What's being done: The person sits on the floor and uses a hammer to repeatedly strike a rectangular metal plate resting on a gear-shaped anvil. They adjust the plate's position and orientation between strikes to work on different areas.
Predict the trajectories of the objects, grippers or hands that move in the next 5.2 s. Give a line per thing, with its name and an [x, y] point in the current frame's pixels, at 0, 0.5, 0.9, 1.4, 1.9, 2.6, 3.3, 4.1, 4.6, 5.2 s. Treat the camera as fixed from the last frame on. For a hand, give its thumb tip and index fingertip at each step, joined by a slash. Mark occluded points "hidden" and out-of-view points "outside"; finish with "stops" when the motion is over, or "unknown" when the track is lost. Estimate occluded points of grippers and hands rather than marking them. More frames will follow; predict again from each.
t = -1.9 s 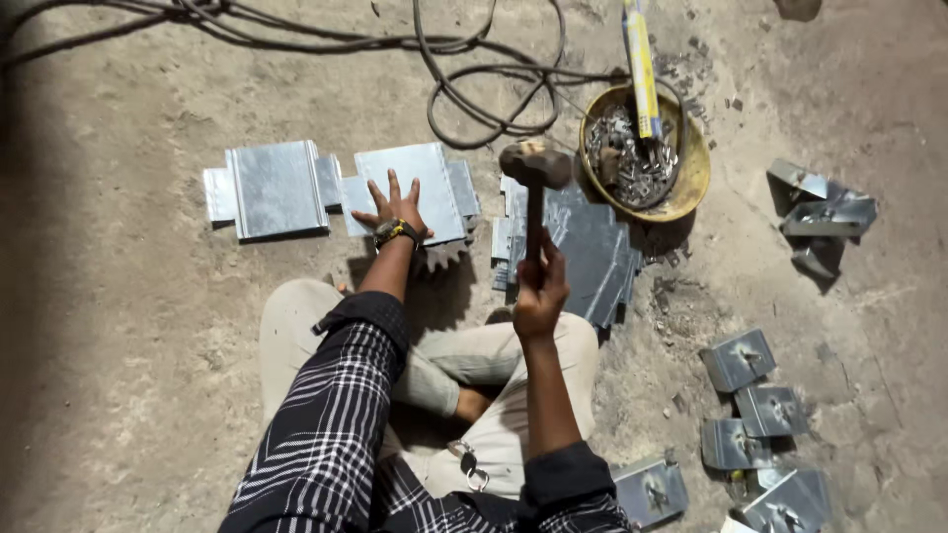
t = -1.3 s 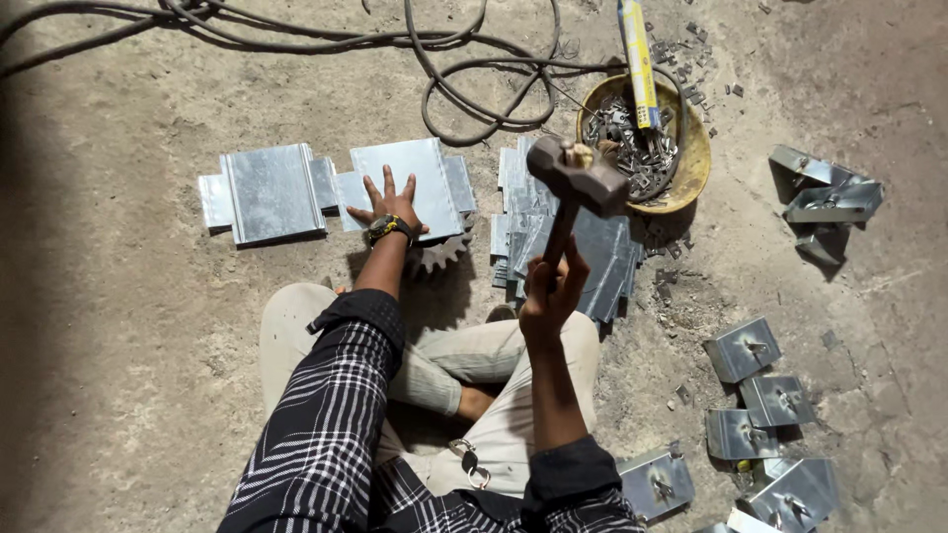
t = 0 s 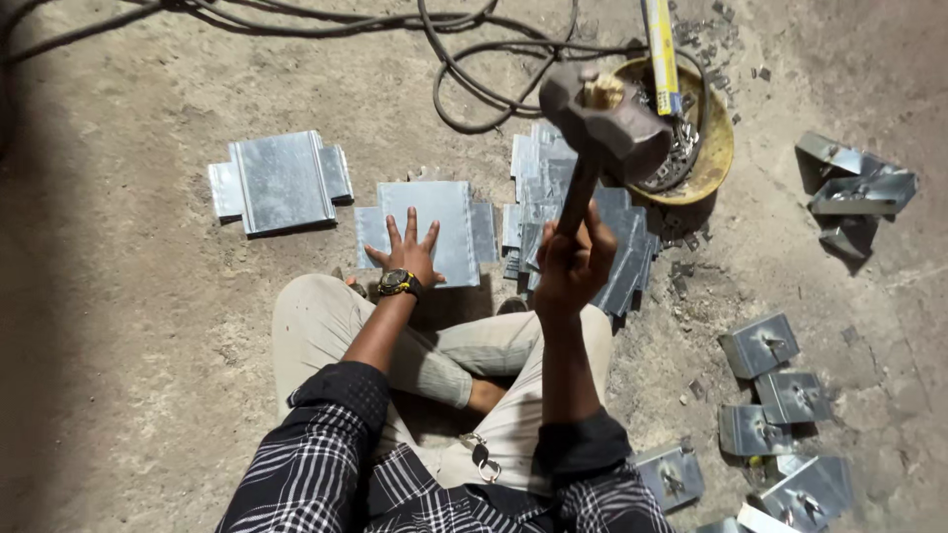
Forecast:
wooden-handled hammer: [590, 163] [516, 158] [492, 194] [525, 174] [495, 203] [496, 197] [521, 212] [551, 176] [509, 180] [512, 190]
flat tabbed metal plate: [427, 234] [428, 235] [428, 240] [429, 243] [427, 240] [426, 237] [424, 229] [424, 218] [422, 216] [423, 209]
left hand: [444, 284]/[436, 222] [446, 286]/[439, 223] [444, 284]/[434, 225] [405, 253]/[359, 242] [402, 251]/[345, 229] [396, 245]/[336, 220] [396, 239]/[324, 223] [389, 226]/[322, 212] [389, 224]/[321, 213] [389, 218]/[351, 220]
right hand: [561, 240]/[587, 211] [518, 227]/[525, 200] [498, 238]/[499, 219] [522, 230]/[529, 210] [499, 246]/[505, 224] [510, 251]/[510, 230] [514, 250]/[524, 234] [542, 248]/[550, 225] [518, 244]/[520, 223] [519, 251]/[521, 228]

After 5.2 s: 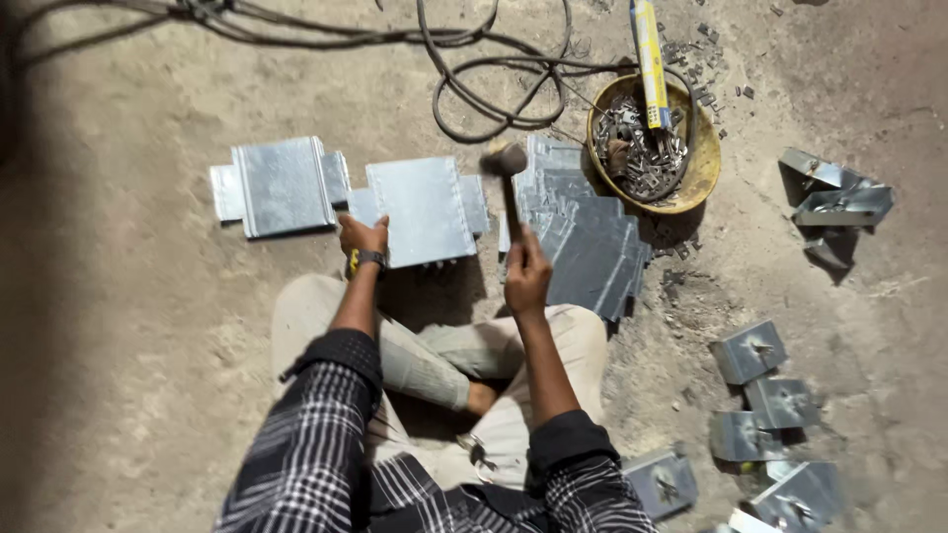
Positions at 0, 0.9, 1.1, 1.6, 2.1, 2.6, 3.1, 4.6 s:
wooden-handled hammer: [508, 190] [490, 231] [527, 216] [491, 237] [551, 177] [524, 183] [520, 202] [504, 218]
flat tabbed metal plate: [421, 212] [417, 209] [422, 209] [420, 205] [404, 226] [404, 231] [405, 227] [407, 221]
left hand: [388, 220]/[350, 223] [385, 214]/[350, 219] [386, 215]/[351, 220] [385, 212]/[351, 216] [366, 232]/[329, 231] [368, 235]/[332, 234] [367, 231]/[330, 232] [370, 227]/[333, 231]
right hand: [515, 248]/[517, 226] [502, 263]/[505, 247] [524, 277]/[531, 254] [505, 284]/[506, 266] [550, 241]/[552, 218] [525, 240]/[527, 220] [519, 247]/[512, 242] [509, 261]/[512, 238]

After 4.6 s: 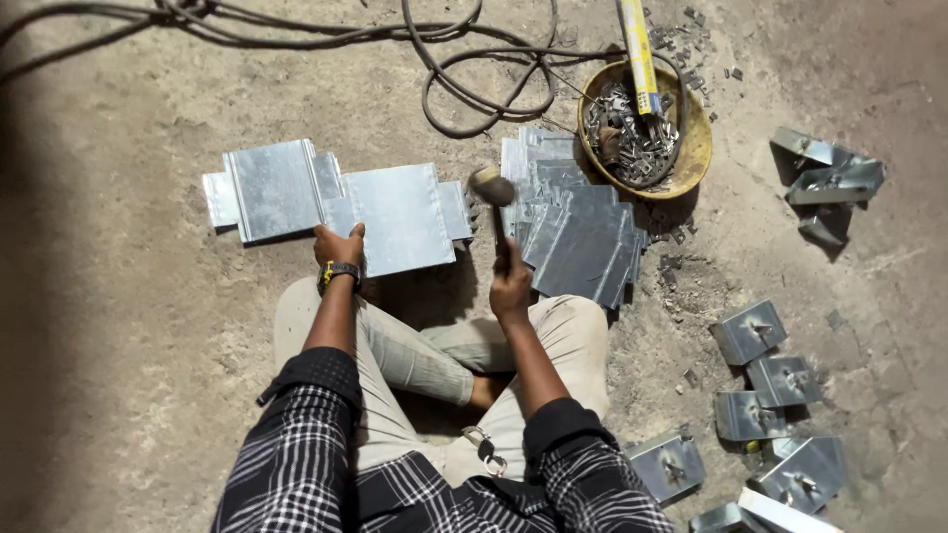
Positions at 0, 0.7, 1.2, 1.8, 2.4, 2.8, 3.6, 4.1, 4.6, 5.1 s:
wooden-handled hammer: [496, 213] [515, 221] [489, 239] [477, 230] [496, 286] [474, 309] [476, 324] [474, 315] stops
flat tabbed metal plate: [398, 219] [398, 215] [399, 215] [414, 217] [480, 206] [578, 242] stops
left hand: [362, 227]/[324, 233] [359, 225]/[322, 231] [365, 227]/[326, 229] [383, 233]/[348, 229] [435, 204]/[429, 197] [434, 193]/[420, 185] [298, 212]/[308, 227] [310, 223]/[317, 237] [310, 249]/[315, 253] [306, 231]/[314, 239]
right hand: [503, 257]/[505, 233] [517, 277]/[521, 262] [496, 276]/[501, 271] [492, 263]/[493, 252] [494, 294]/[500, 294] [489, 324]/[490, 317] stops

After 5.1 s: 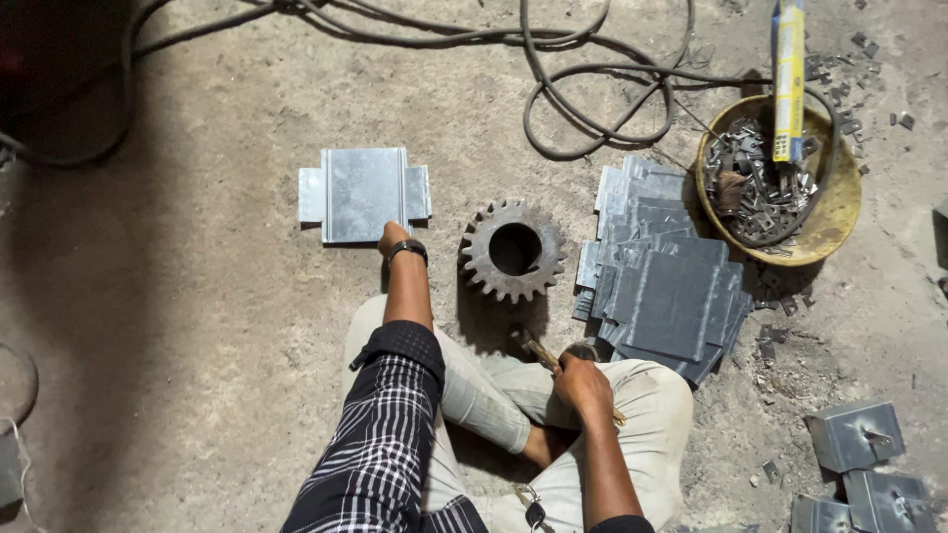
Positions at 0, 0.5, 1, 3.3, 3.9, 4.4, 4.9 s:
wooden-handled hammer: [545, 357] [546, 355] [548, 351] [610, 210] [587, 242] outside [614, 225]
ridged tabbed metal plate: [364, 194] [365, 190] [370, 171] [511, 300] [511, 290] stops
left hand: [394, 231]/[400, 237] [385, 217]/[397, 228] [387, 197]/[384, 209] [474, 274]/[440, 257] [476, 268]/[440, 256] stops
right hand: [556, 367]/[561, 364] [558, 367]/[563, 363] [560, 363]/[566, 363] [607, 260]/[601, 270] [596, 291]/[597, 275] [850, 380]/[818, 317] [604, 272]/[596, 291]

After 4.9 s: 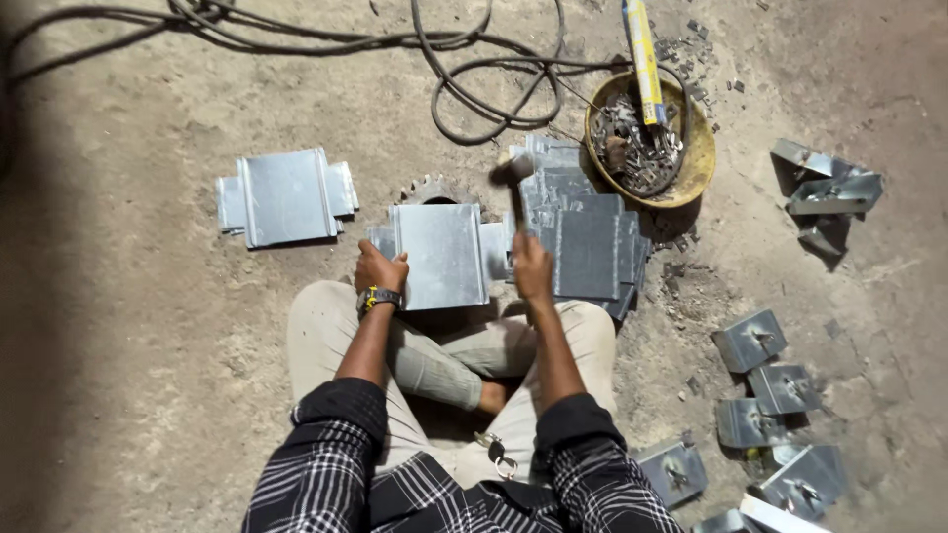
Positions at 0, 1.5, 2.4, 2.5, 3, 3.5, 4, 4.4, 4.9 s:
wooden-handled hammer: [517, 195] [621, 147] [878, 316] [635, 251] [855, 281] [635, 184] [511, 213] [681, 281] [781, 247]
ridged tabbed metal plate: [440, 256] [440, 252] [443, 246] [442, 245] [444, 243] [439, 237] [438, 229] [435, 222] [440, 218]
left hand: [405, 254]/[369, 249] [405, 251]/[372, 248] [407, 246]/[372, 245] [407, 247]/[373, 246] [408, 244]/[376, 243] [404, 234]/[371, 234] [406, 226]/[370, 224] [401, 223]/[367, 224] [406, 214]/[372, 213]
right hand: [516, 236]/[513, 255] [580, 229]/[572, 233] [672, 255]/[648, 240] [563, 251]/[555, 246] [653, 263]/[631, 245] [586, 249]/[577, 256] [512, 254]/[511, 262] [585, 264]/[574, 263] [644, 266]/[622, 258]

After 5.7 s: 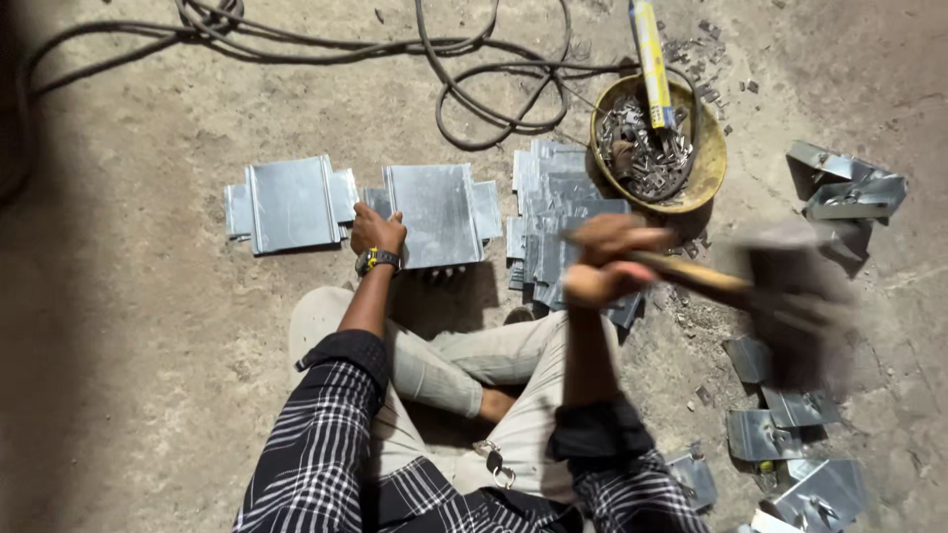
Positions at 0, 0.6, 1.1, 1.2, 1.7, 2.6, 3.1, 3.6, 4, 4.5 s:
wooden-handled hammer: [748, 296] [752, 243] [580, 181] [690, 171] [519, 201] [683, 224] [529, 229] [525, 228] [505, 233] [509, 229]
ridged tabbed metal plate: [432, 215] [433, 212] [433, 206] [430, 203] [422, 196] [423, 197] [421, 201] stops
left hand: [401, 218]/[368, 217] [399, 209]/[367, 211] [398, 207]/[365, 207] [397, 206]/[364, 208] [388, 201]/[357, 204] stops
right hand: [612, 275]/[593, 255] [618, 275]/[595, 251] [570, 246]/[556, 260] [621, 253]/[595, 251] [532, 249]/[523, 265] [598, 274]/[581, 273] [524, 277]/[516, 290] [524, 279]/[520, 293] [509, 278]/[507, 293] [509, 277]/[506, 287]

